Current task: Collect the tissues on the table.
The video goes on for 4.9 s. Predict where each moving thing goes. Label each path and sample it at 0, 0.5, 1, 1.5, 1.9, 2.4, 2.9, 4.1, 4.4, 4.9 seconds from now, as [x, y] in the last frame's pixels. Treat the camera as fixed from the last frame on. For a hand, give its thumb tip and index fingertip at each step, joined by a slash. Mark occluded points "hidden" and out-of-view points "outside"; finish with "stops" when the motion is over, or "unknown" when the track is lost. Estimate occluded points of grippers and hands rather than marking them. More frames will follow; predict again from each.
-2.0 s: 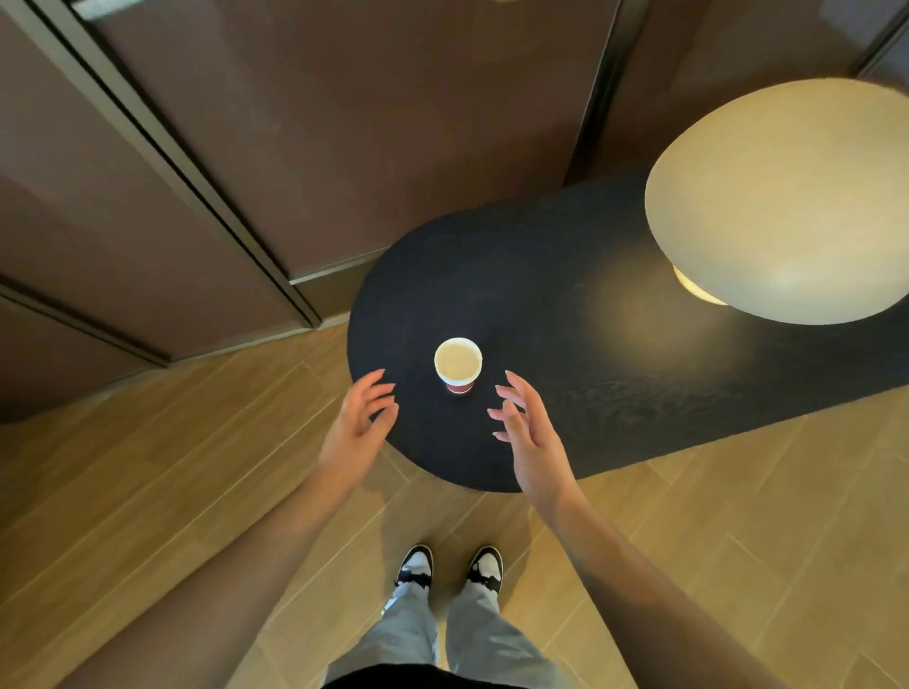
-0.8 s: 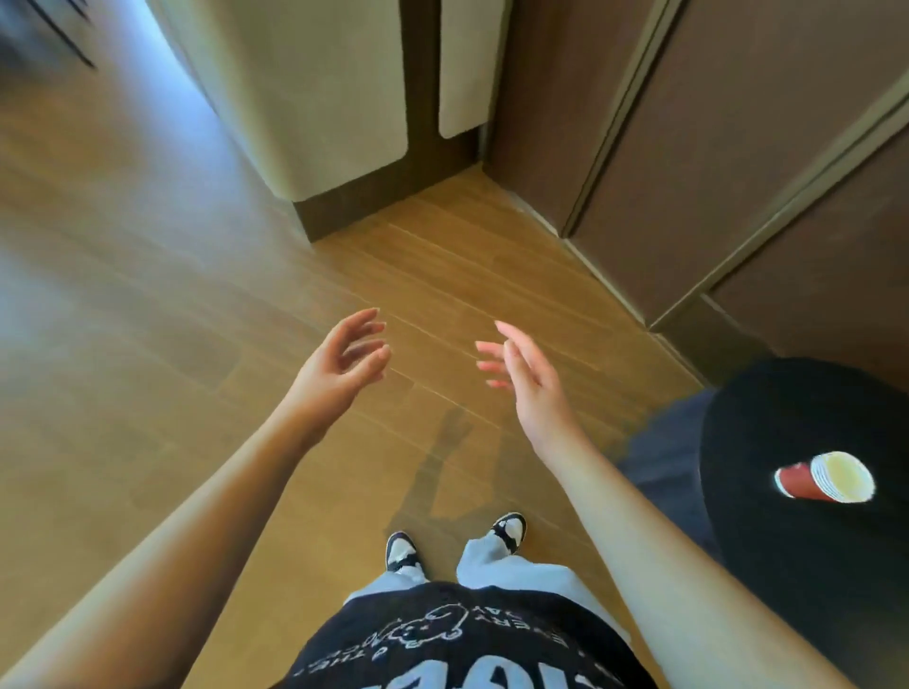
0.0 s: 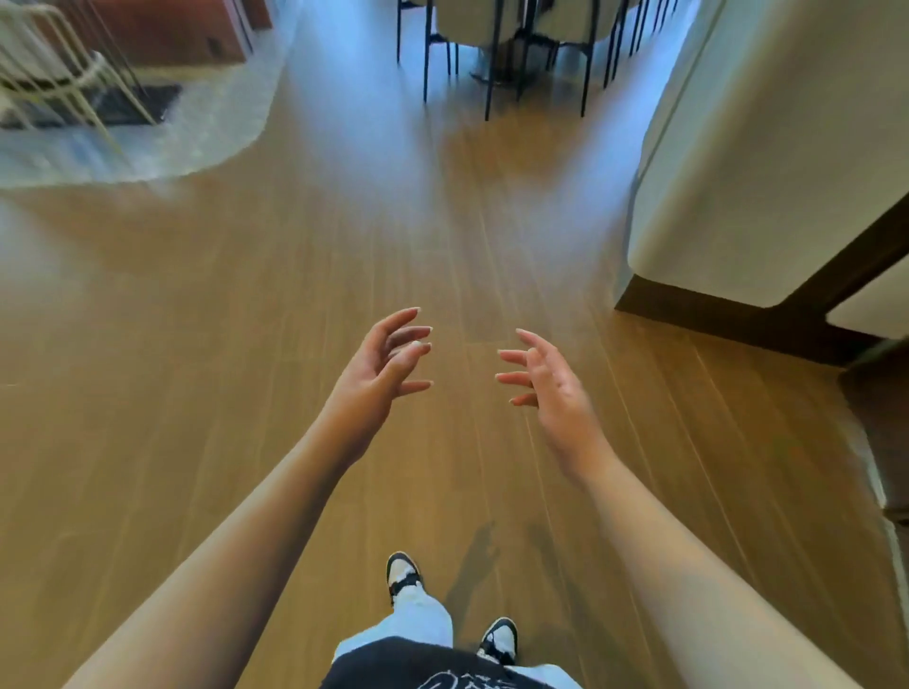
left hand: [420, 345]/[418, 312] [32, 238]/[59, 197] outside [81, 37]/[82, 18] [97, 6]/outside outside outside outside outside outside
right hand: [531, 350]/[515, 333] [280, 213]/[273, 197] [155, 136]/[162, 126] [212, 53]/[209, 50] [207, 18]/[208, 18] outside outside outside outside outside

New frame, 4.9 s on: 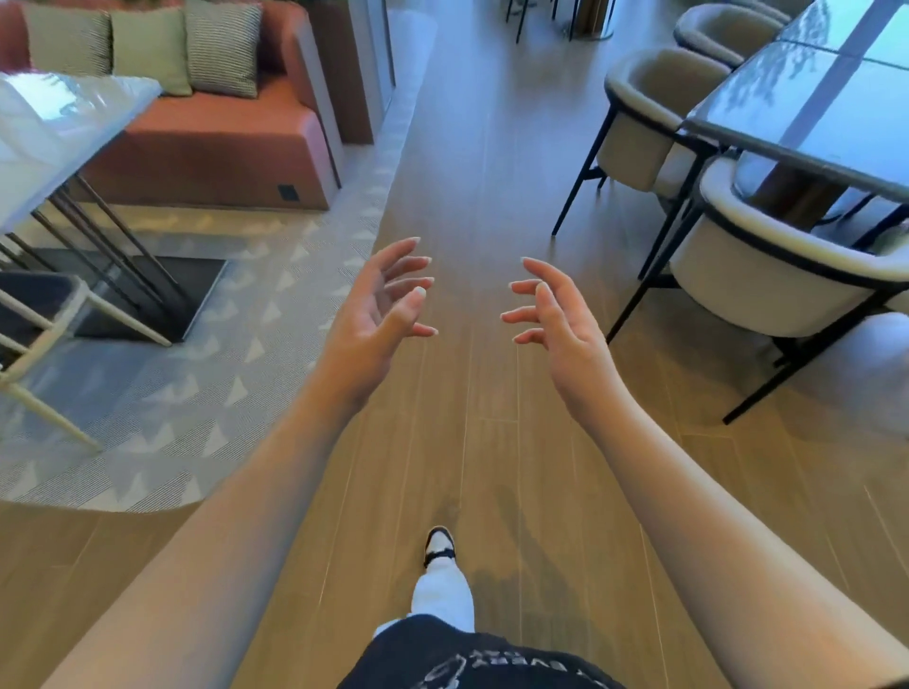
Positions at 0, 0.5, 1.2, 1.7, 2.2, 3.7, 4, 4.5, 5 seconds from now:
left hand: [420, 289]/[416, 241] [412, 115]/[415, 97] outside outside outside outside outside outside outside
right hand: [538, 283]/[523, 260] [495, 114]/[487, 102] [492, 11]/[483, 6] outside outside outside outside outside outside

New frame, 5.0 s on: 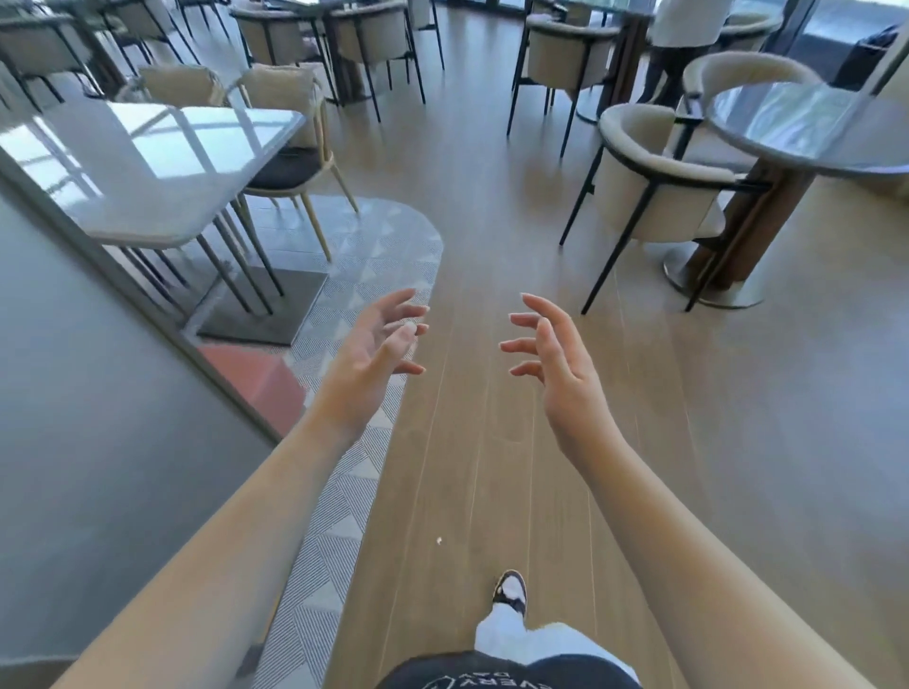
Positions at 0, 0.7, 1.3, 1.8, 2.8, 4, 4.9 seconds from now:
left hand: [415, 326]/[420, 293] [414, 131]/[413, 123] [413, 49]/[413, 44] [423, 16]/[422, 13] outside outside outside
right hand: [539, 321]/[520, 299] [492, 131]/[480, 123] [469, 55]/[461, 53] [467, 20]/[459, 19] outside outside outside

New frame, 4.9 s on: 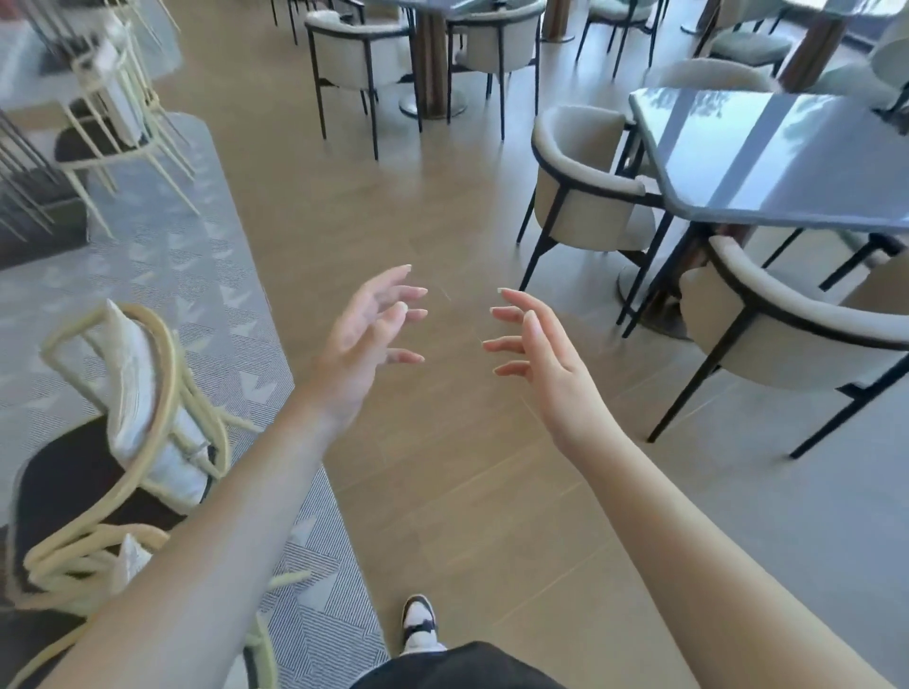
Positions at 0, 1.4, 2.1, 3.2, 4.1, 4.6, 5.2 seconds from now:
left hand: [401, 303]/[409, 273] [310, 45]/[301, 47] [195, 23]/[191, 25] [60, 16]/[54, 23] outside outside outside
right hand: [525, 310]/[496, 293] [365, 42]/[352, 40] [242, 21]/[233, 23] [98, 12]/[88, 15] outside outside outside

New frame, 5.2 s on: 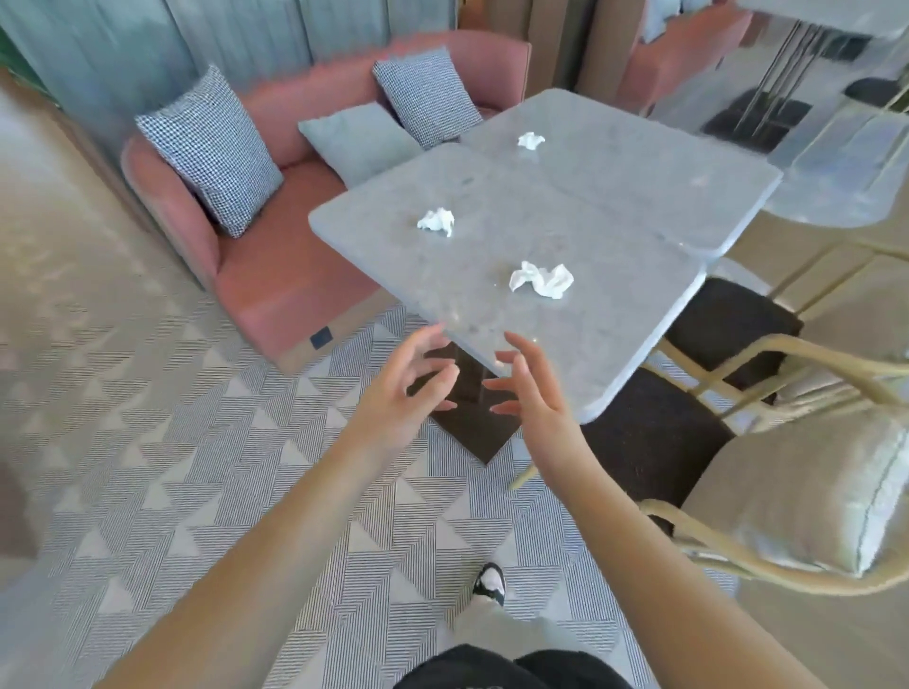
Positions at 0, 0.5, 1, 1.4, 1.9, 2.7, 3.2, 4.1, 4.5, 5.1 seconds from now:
crumpled white tissue: [438, 222] [438, 222] [438, 222] [438, 222] [438, 222] [471, 173] [475, 153] [474, 140] [476, 146] [495, 200]
small crumpled white tissue: [530, 141] [530, 141] [530, 141] [530, 141] [530, 141] [530, 141] [530, 141] [505, 127] [484, 153] [498, 199]
left hand: [455, 365]/[447, 328] [423, 222]/[420, 204] [382, 145]/[392, 139] [452, 136]/[464, 133] [449, 209]/[458, 197] [460, 177]/[475, 176] [473, 160]/[485, 151] [477, 151]/[480, 132] [482, 150]/[493, 146] [513, 209]/[519, 196]
right hand: [516, 358]/[503, 336] [484, 230]/[475, 215] [467, 172]/[461, 162] [517, 170]/[510, 160] [503, 168]/[498, 159] [497, 140]/[503, 137] [507, 151]/[518, 141] [506, 135]/[508, 129] [477, 172]/[482, 156] [531, 243]/[552, 241]

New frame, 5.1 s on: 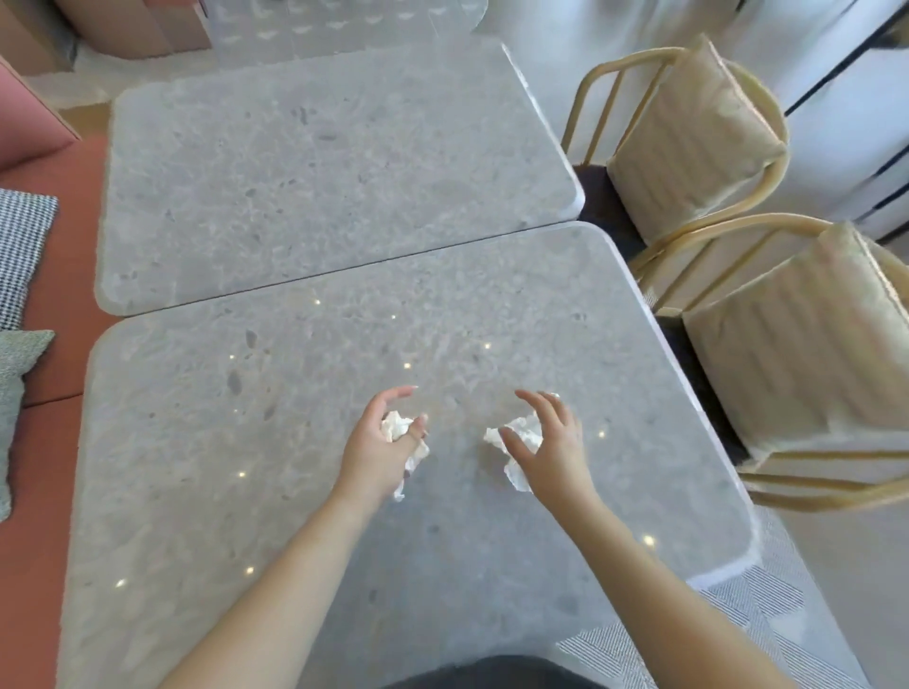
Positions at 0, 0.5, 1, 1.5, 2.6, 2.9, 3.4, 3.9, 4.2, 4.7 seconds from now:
crumpled white tissue: [405, 443] [443, 457] [494, 449] [467, 505] outside outside outside outside outside outside
small crumpled white tissue: [399, 429] [440, 445] [499, 437] [470, 498] outside outside outside outside outside outside
large crumpled white tissue: [517, 449] [523, 457] [526, 481] [491, 585] outside outside outside outside outside outside
left hand: [425, 412]/[419, 391] [466, 425]/[462, 434] [535, 431]/[506, 396] [515, 525]/[503, 476] outside outside outside outside outside outside
right hand: [502, 430]/[514, 394] [519, 456]/[528, 430] [503, 456]/[511, 450] [517, 538]/[514, 486] outside outside outside outside outside outside

